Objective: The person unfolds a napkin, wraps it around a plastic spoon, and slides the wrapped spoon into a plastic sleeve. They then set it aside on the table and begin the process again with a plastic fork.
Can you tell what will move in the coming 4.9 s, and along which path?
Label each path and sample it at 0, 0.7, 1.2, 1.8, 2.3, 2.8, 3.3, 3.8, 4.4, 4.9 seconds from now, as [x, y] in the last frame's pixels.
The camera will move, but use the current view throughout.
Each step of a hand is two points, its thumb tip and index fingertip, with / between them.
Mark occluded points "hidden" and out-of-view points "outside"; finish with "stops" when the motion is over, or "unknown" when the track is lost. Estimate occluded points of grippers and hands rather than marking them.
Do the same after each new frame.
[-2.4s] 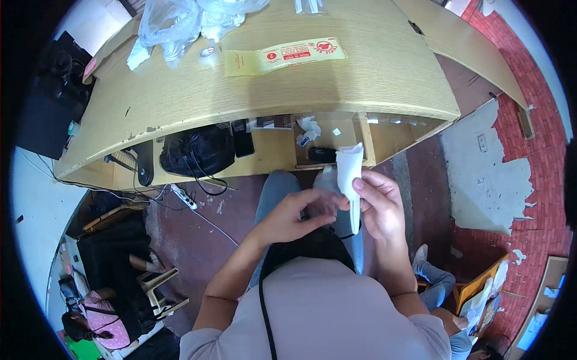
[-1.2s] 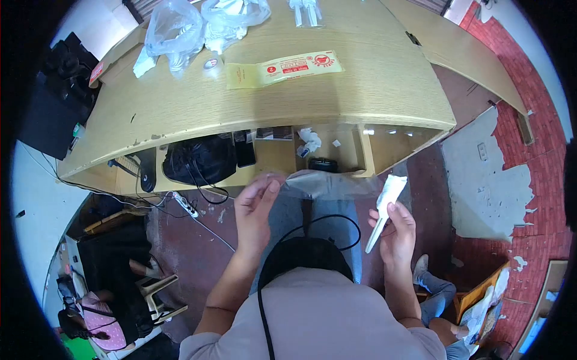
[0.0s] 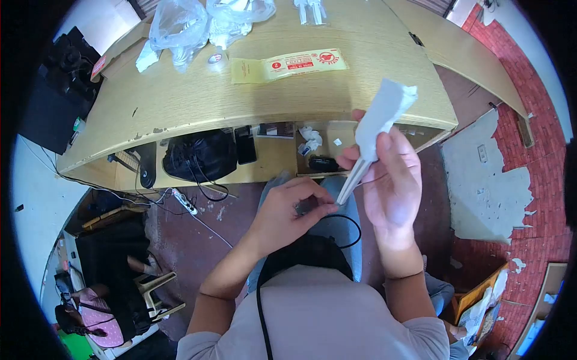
napkin-wrapped white plastic cutlery: [372, 135] [348, 151] [342, 157] [351, 151] [349, 152] [349, 151] [342, 146] [343, 146] [348, 153] [345, 148]
clear plastic sleeve: [311, 206] [319, 194] [313, 189] [311, 188] [313, 189] [319, 190] [317, 187] [317, 188] [319, 198] [312, 195]
left hand: [331, 210]/[327, 201] [334, 204]/[324, 192] [331, 196]/[320, 181] [330, 194]/[321, 171] [330, 196]/[324, 174] [332, 198]/[327, 178] [324, 189]/[317, 181] [323, 191]/[314, 181] [323, 200]/[316, 187] [316, 190]/[311, 175]
right hand: [389, 139]/[367, 118] [354, 160]/[342, 139] [346, 167]/[332, 147] [353, 162]/[343, 141] [353, 158]/[340, 135] [354, 158]/[338, 140] [341, 154]/[336, 132] [335, 148]/[338, 121] [343, 159]/[339, 126] [334, 152]/[339, 139]

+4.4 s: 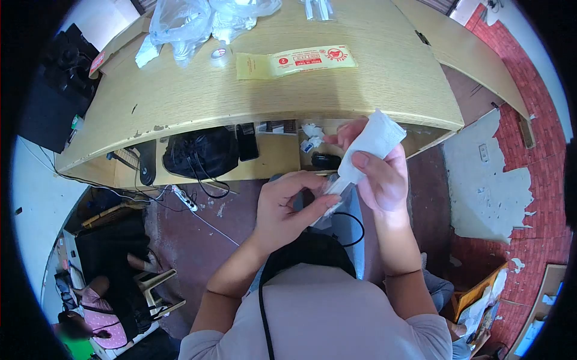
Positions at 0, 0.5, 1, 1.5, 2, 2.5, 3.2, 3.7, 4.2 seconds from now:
napkin-wrapped white plastic cutlery: [362, 155] [358, 149] [356, 150] [351, 152] [346, 156] [336, 156] [344, 152] [348, 147] [346, 147]
clear plastic sleeve: [329, 200] [322, 196] [321, 188] [322, 194] [320, 194] [316, 191] [307, 185] [314, 185] [306, 183]
left hand: [333, 202]/[326, 188] [326, 191]/[320, 176] [330, 197]/[326, 171] [325, 203]/[325, 179] [326, 197]/[322, 181] [332, 196]/[322, 186] [323, 184]/[320, 166] [327, 182]/[327, 171] [321, 181]/[318, 167]
right hand: [357, 161]/[353, 127] [346, 153]/[352, 140] [344, 157]/[347, 130] [340, 159]/[338, 134] [335, 164]/[338, 144] [328, 167]/[327, 141] [334, 158]/[336, 142] [338, 148]/[345, 123] [342, 160]/[339, 139]

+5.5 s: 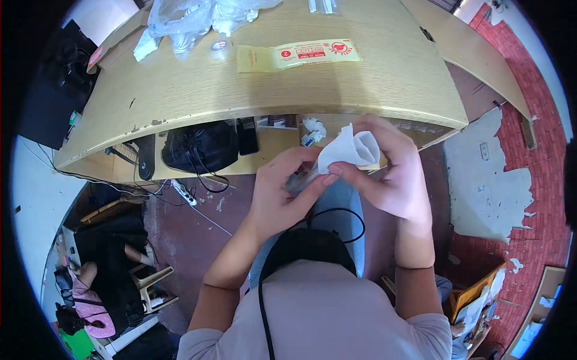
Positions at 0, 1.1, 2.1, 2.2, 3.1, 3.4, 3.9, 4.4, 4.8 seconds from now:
napkin-wrapped white plastic cutlery: [341, 153] [331, 148] [331, 151] [329, 151] [330, 152] [330, 154] [332, 150] [329, 152] [322, 173]
clear plastic sleeve: [305, 180] [314, 177] [311, 176] [311, 175] [307, 176] [313, 177] [319, 176] [318, 177] [312, 190]
left hand: [329, 177]/[323, 160] [329, 168]/[334, 160] [322, 162]/[319, 136] [322, 161]/[319, 136] [328, 165]/[321, 131] [323, 162]/[324, 142] [325, 154]/[326, 134] [323, 149]/[323, 136] [319, 158]/[319, 146]
right hand: [343, 165]/[348, 143] [354, 138]/[355, 123] [347, 143]/[350, 131] [346, 143]/[349, 130] [345, 142]/[357, 136] [343, 145]/[354, 138] [347, 141]/[356, 133] [349, 138]/[350, 129] [340, 153]/[338, 146]

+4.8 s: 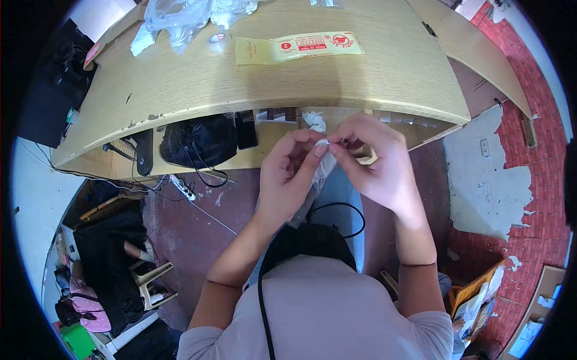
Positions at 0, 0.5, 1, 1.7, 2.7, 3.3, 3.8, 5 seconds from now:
napkin-wrapped white plastic cutlery: [323, 167] [312, 189] [317, 179] [324, 178] [327, 179] [339, 183] [334, 187] [327, 175]
clear plastic sleeve: [313, 185] [306, 208] [310, 195] [323, 182] [338, 171] [347, 179] [336, 177] [320, 151]
left hand: [320, 152]/[320, 139] [301, 172]/[305, 161] [312, 183]/[326, 191] [314, 188]/[323, 193] [313, 191]/[322, 194] [325, 203]/[331, 165] [333, 178]/[330, 167] [313, 177]/[326, 160]
right hand: [342, 147]/[340, 140] [327, 170]/[328, 162] [339, 157]/[341, 153] [360, 157]/[362, 153] [371, 146]/[381, 123] [360, 160]/[367, 156] [351, 169]/[360, 143] [323, 174]/[327, 161]

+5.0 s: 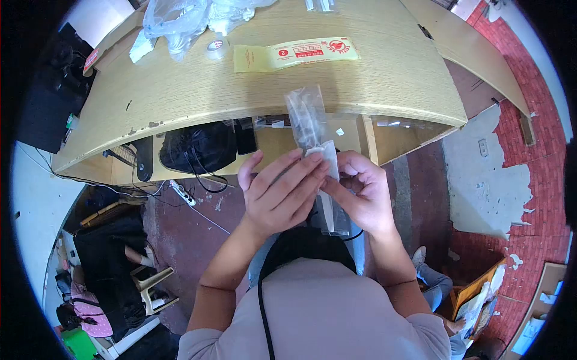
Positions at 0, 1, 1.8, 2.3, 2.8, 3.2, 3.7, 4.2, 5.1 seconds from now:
napkin-wrapped white plastic cutlery: [325, 180] [314, 176] [307, 159] [315, 165] [311, 170] [310, 178] [308, 187] [295, 217] [303, 200]
clear plastic sleeve: [318, 157] [317, 167] [307, 155] [315, 161] [313, 168] [310, 173] [309, 182] [299, 215] [305, 198]
left hand: [312, 183]/[324, 166] [301, 178]/[296, 173] [299, 181]/[296, 176] [306, 181]/[306, 172] [306, 190]/[303, 184] [302, 193]/[288, 166] [296, 184]/[287, 169] [283, 210]/[290, 188] [292, 192]/[294, 189]
right hand: [321, 180]/[325, 167] [322, 183]/[328, 169] [315, 184]/[316, 182] [322, 191]/[326, 191] [320, 188]/[329, 174] [320, 180]/[333, 166] [319, 185]/[332, 174] [318, 211]/[313, 202] [316, 205]/[314, 200]

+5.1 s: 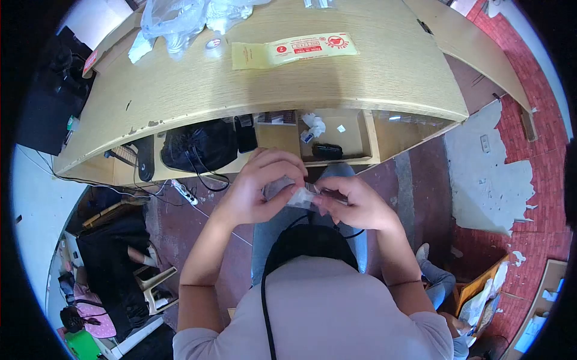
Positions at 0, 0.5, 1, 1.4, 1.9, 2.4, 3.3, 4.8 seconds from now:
napkin-wrapped white plastic cutlery: [303, 196] [305, 192] [305, 190] [305, 188] [300, 188] [270, 182] [225, 184] [244, 171]
clear plastic sleeve: [306, 194] [306, 192] [310, 190] [310, 188] [308, 187] [279, 180] [229, 181] [252, 164]
small piece of clear tape: hidden hidden hidden hidden hidden hidden [234, 121] [248, 186]
left hand: [292, 188]/[294, 185] [295, 191]/[300, 180] [299, 197]/[309, 179] [299, 197]/[306, 177] [293, 198]/[296, 178] [261, 197]/[257, 179] [232, 187]/[226, 173] [242, 188]/[232, 173]
right hand: [317, 201]/[315, 196] [320, 198]/[317, 193] [320, 198]/[320, 192] [319, 193]/[322, 188] [339, 174]/[333, 172] [320, 170]/[317, 152] [231, 131]/[232, 119] [259, 193]/[255, 187]

